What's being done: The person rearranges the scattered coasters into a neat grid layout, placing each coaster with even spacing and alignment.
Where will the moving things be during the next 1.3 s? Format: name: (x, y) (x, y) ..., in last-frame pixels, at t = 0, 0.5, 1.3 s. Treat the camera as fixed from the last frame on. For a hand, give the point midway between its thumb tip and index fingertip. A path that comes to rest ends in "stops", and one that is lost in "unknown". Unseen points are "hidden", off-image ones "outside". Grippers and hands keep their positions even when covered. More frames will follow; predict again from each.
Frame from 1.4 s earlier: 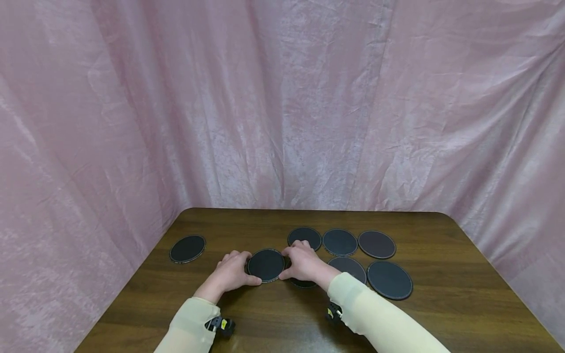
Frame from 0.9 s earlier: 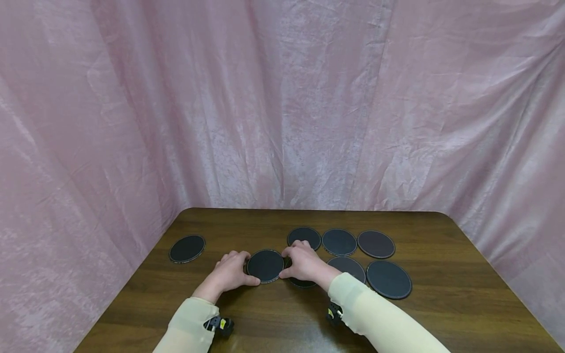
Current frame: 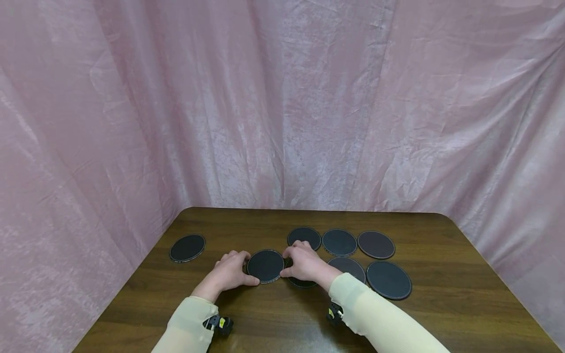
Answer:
left hand: (253, 269) (253, 269) (236, 253)
right hand: (280, 266) (280, 265) (264, 252)

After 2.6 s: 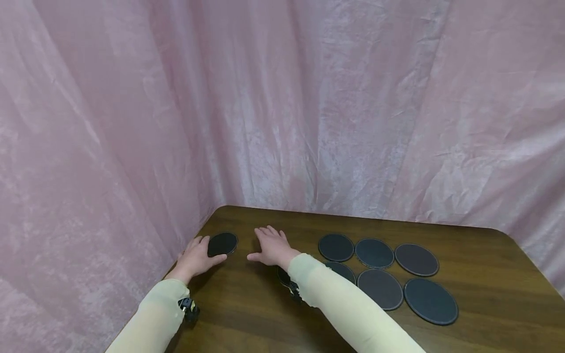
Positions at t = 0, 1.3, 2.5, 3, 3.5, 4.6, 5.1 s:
round black coaster: (222, 245) (221, 245) (234, 255) (234, 256) (235, 256) (244, 247) (261, 239)
left hand: (214, 245) (212, 249) (224, 257) (224, 260) (224, 261) (235, 249) (251, 242)
right hand: (250, 242) (243, 247) (247, 255) (244, 256) (245, 261) (256, 249) (272, 242)

